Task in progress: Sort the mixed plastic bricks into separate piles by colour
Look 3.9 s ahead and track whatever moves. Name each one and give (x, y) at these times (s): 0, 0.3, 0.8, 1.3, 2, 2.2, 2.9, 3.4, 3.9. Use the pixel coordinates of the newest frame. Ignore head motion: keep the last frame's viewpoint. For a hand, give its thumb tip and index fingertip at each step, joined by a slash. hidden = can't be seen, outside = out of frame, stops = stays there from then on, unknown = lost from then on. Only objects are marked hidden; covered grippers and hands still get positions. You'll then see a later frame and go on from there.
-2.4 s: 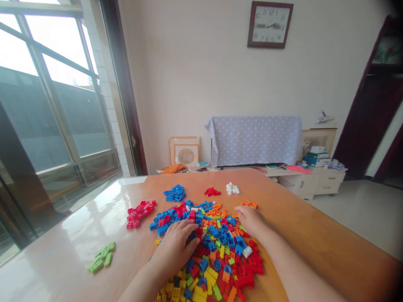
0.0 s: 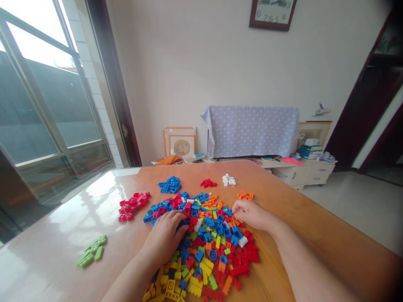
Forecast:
flat red plastic brick: hidden hidden hidden hidden hidden hidden (204, 223) (201, 207) hidden
left hand: (186, 224)/(188, 220) (185, 222)/(187, 216) (202, 239)/(200, 220) (189, 223)/(193, 220) (194, 230)/(199, 231) (197, 232)/(200, 232) (197, 227)/(203, 225) (188, 226)/(191, 213) (183, 226)/(185, 215)
right hand: (238, 217)/(234, 215) (235, 220)/(234, 218) (220, 223)/(218, 214) (224, 218)/(224, 221) (252, 278)/(246, 269) (249, 276)/(246, 270) (210, 227)/(209, 228) (209, 210)/(209, 213) unknown

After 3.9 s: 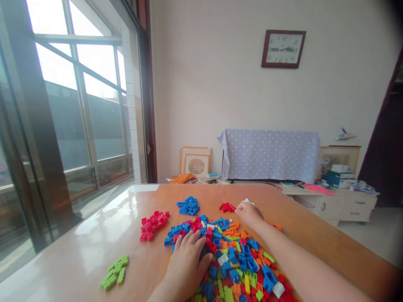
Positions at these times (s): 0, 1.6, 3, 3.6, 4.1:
left hand: (210, 256)/(210, 241) (209, 252)/(212, 251) (205, 249)/(210, 248) (213, 253)/(216, 256) (214, 253)/(217, 252)

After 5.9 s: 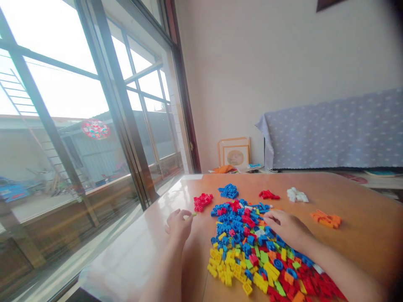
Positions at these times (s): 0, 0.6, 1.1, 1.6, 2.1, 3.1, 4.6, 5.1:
right hand: (266, 218)/(268, 224) (269, 217)/(271, 224) (269, 216)/(272, 224) (270, 215)/(271, 222) (270, 215)/(272, 224) (276, 217)/(282, 225) (270, 232)/(269, 230) (270, 231)/(268, 230)

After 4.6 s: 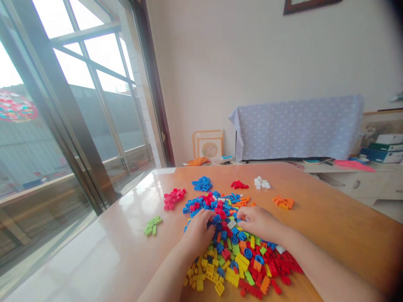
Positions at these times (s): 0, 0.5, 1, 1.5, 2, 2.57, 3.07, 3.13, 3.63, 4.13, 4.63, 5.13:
blue plastic brick: hidden hidden (204, 219) hidden hidden (205, 209) (203, 203) (205, 197) (204, 181) (203, 182) hidden hidden
left hand: (210, 229)/(217, 222) (210, 228)/(216, 223) (211, 218)/(214, 218) (213, 214)/(211, 215) (203, 208)/(203, 208) (202, 210)/(202, 208) (199, 207)/(197, 204) (197, 205)/(195, 204) (187, 203)/(189, 204) (189, 206)/(191, 205) (197, 210)/(198, 206) (201, 212)/(203, 207)
right hand: (241, 224)/(240, 222) (241, 223)/(239, 222) (238, 212)/(240, 215) (238, 211)/(240, 214) (238, 203)/(236, 204) (227, 213)/(222, 203) (204, 209)/(202, 200) (206, 202)/(204, 194) (207, 186)/(203, 178) (207, 186)/(205, 179) (238, 201)/(238, 205) (248, 207)/(248, 210)

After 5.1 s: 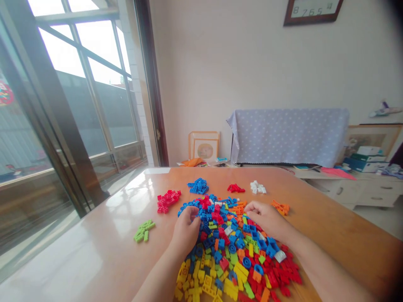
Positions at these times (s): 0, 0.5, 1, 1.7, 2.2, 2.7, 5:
small blue plastic brick: hidden hidden hidden hidden (211, 219) (216, 224) (203, 183)
left hand: (198, 218)/(200, 212) (211, 228)/(213, 218) (210, 227)/(215, 222) (208, 235)/(210, 229) (210, 219)/(213, 216) (217, 221)/(217, 222) (180, 201)/(182, 204)
right hand: (247, 213)/(246, 216) (252, 218)/(249, 219) (248, 216)/(243, 213) (234, 226)/(230, 224) (231, 228)/(225, 222) (225, 232)/(216, 218) unknown

